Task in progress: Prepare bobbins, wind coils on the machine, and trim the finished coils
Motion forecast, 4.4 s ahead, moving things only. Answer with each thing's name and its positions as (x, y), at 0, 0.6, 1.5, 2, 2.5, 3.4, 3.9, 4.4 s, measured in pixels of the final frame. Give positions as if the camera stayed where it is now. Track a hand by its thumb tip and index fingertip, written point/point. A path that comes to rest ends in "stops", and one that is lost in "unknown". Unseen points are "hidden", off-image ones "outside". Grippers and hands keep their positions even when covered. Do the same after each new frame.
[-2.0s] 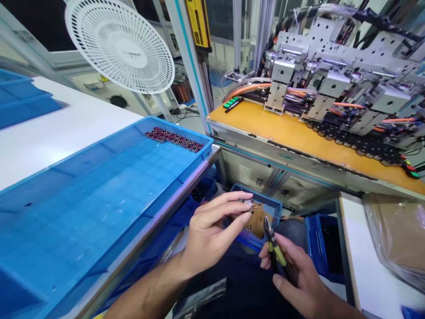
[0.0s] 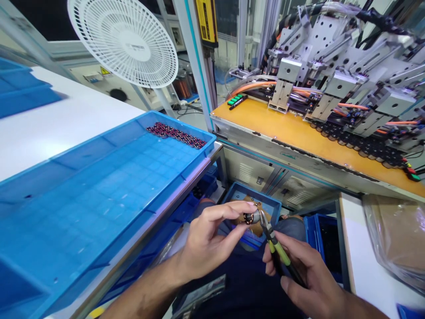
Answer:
green and black cutting pliers: (277, 251) (283, 231) (289, 130) stops
copper-wound coil: (251, 217) (215, 212) (165, 137) (155, 135) hidden hidden hidden hidden
left hand: (243, 227)/(237, 218) (214, 226)/(214, 208) (170, 136)/(166, 134) (167, 136)/(163, 131) unknown
right hand: (282, 280)/(274, 234) (283, 241)/(273, 217) (291, 113)/(294, 104) (290, 108)/(293, 105) (371, 228)/(372, 219) unknown

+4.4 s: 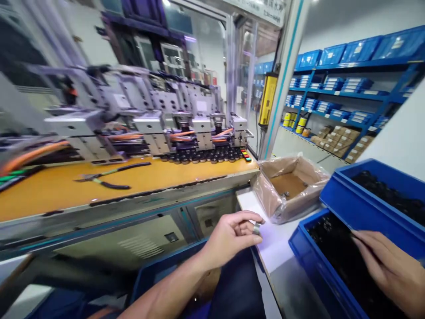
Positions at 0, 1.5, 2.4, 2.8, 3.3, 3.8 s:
silver metal stator core: (257, 229) (277, 273) (277, 273) (276, 274) (275, 274) (276, 278)
left hand: (265, 243)/(264, 224) (288, 295)/(285, 262) (285, 296)/(286, 263) (286, 297)/(286, 264) (286, 296)/(286, 263) (285, 303)/(285, 269)

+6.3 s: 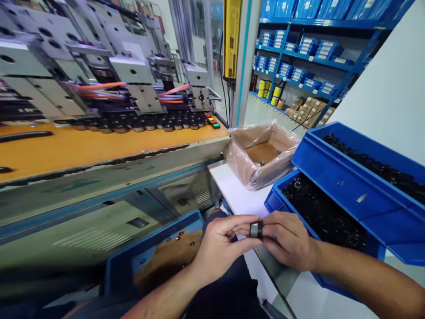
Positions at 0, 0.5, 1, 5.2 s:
left hand: (260, 243)/(261, 219) (254, 250)/(259, 221) (260, 249)/(260, 225) (289, 147)/(286, 145)
right hand: (263, 237)/(260, 238) (261, 241)/(257, 229) (265, 239)/(258, 231) (297, 203)/(294, 208)

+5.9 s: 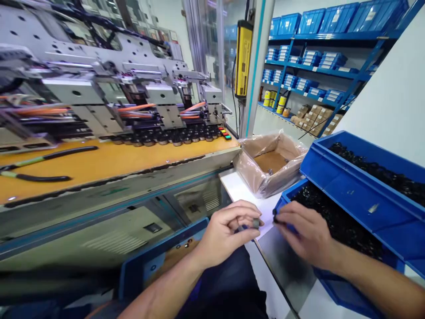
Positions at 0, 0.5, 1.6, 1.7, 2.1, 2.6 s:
silver metal stator core: (255, 223) (255, 229) (263, 235) stops
black plastic bobbin cap: (275, 216) (270, 230) (268, 236) stops
left hand: (260, 234)/(262, 219) (260, 240)/(260, 227) (270, 252)/(267, 224) stops
right hand: (279, 223)/(274, 223) (272, 238)/(269, 237) (273, 241)/(268, 232) stops

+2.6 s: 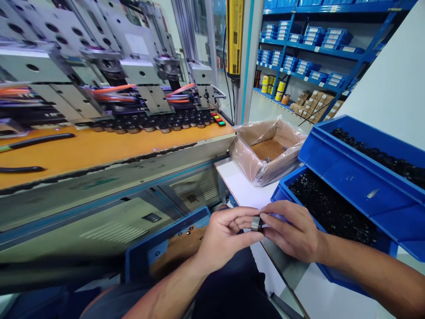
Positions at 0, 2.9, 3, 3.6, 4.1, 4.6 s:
silver metal stator core: (256, 223) (240, 214) (246, 220) (256, 225) (260, 231) (261, 222)
black plastic bobbin cap: (261, 223) (235, 215) (241, 220) (252, 225) hidden hidden
black plastic bobbin cap: hidden (297, 187) (271, 212) (263, 225) (265, 228) (264, 219)
left hand: (263, 240)/(260, 214) (248, 229)/(245, 205) (254, 237)/(253, 210) (265, 242)/(263, 215) (272, 247)/(265, 216) (267, 236)/(264, 211)
right hand: (266, 230)/(260, 219) (307, 187)/(305, 182) (281, 209)/(274, 207) (269, 232)/(263, 219) (270, 241)/(264, 228) (269, 231)/(261, 225)

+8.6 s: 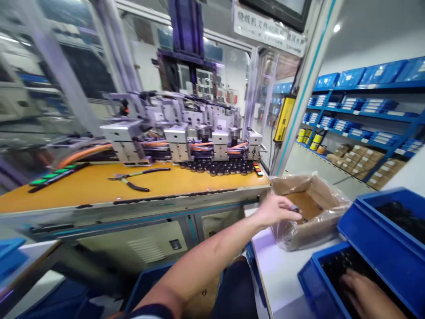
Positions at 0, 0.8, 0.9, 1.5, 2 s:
silver metal stator core: (296, 211) (260, 299) (262, 300) (276, 312) outside
black plastic bobbin cap: hidden (285, 302) (285, 307) (283, 318) outside
left hand: (306, 220)/(297, 215) outside/(268, 283) outside/(270, 288) outside/(284, 300) outside/(285, 307)
right hand: (343, 290)/(338, 288) (285, 317)/(283, 315) outside/(285, 318) outside outside

